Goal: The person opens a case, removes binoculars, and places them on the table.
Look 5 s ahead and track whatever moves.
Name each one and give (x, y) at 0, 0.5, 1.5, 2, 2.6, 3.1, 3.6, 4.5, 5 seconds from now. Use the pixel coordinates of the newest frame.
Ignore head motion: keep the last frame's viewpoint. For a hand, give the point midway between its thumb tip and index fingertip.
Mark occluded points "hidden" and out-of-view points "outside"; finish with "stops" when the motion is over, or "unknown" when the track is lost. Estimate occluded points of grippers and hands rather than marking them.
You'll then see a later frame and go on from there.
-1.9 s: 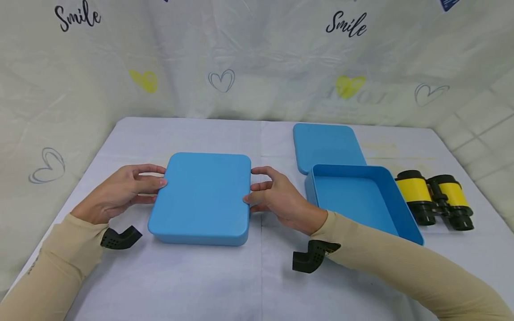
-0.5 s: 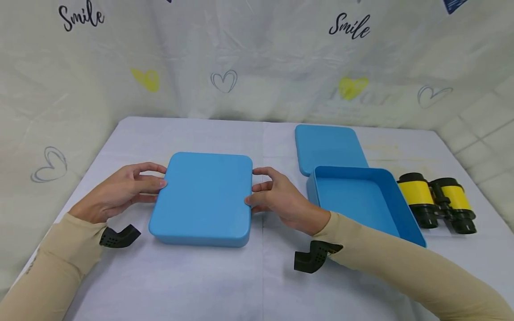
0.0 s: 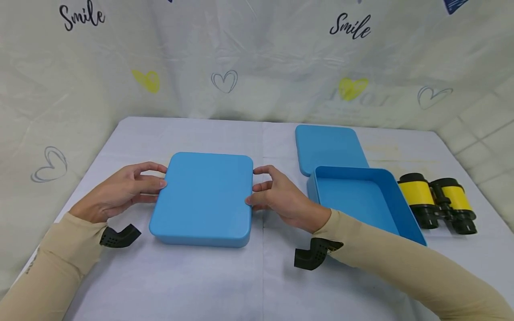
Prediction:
blue square case lid: (204, 194) (204, 194) (204, 194) (204, 195) (205, 194) (206, 190) (205, 181) (206, 155) (206, 142)
left hand: (173, 179) (173, 179) (172, 179) (171, 179) (171, 178) (170, 176) (167, 167) (167, 142) (169, 130)
right hand: (256, 186) (257, 184) (257, 187) (257, 187) (259, 186) (260, 178) (259, 168) (258, 141) (258, 128)

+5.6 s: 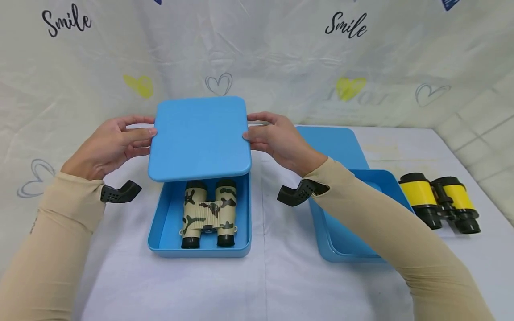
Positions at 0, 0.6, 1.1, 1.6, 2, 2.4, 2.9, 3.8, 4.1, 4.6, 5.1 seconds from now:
blue square case lid: (200, 138) (199, 129) (202, 125) (208, 125) (210, 128) (210, 135) (212, 141) (214, 149) stops
left hand: (163, 126) (161, 118) (168, 114) (178, 114) (183, 120) (184, 126) (187, 132) (189, 145) (191, 145) (183, 147) (176, 158)
right hand: (253, 123) (249, 116) (251, 115) (254, 118) (253, 124) (251, 131) (252, 138) (253, 149) (253, 149) (247, 149) (237, 163)

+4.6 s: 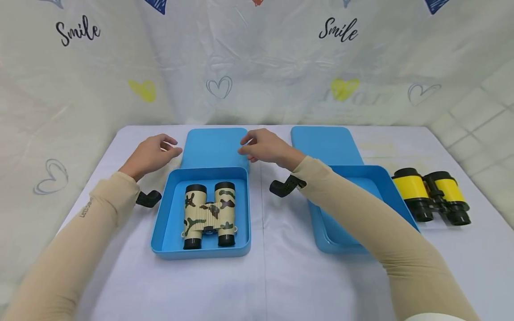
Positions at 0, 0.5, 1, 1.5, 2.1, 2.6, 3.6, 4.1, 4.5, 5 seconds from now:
left hand: (185, 147) (178, 157) (176, 168) (178, 176) (171, 185) stops
right hand: (246, 148) (236, 161) (226, 178) (217, 198) (216, 208) (211, 221) (216, 225) stops

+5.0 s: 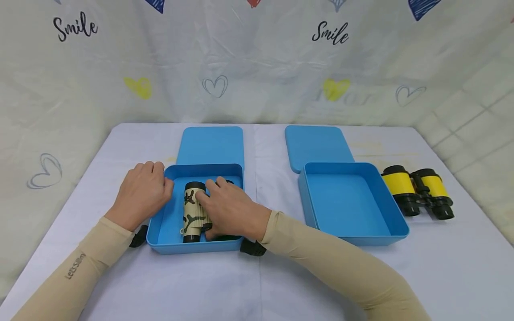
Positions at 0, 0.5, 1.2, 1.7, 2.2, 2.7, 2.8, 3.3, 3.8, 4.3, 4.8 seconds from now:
camouflage binoculars: (209, 211) (209, 210) (212, 204) (215, 193) (226, 183) (239, 177) (240, 175) (248, 173) (255, 172) (264, 173) (268, 177)
right hand: (210, 221) (209, 220) (211, 210) (215, 201) (228, 191) (242, 184) (243, 183) (251, 180) (259, 179) (267, 181) (271, 184)

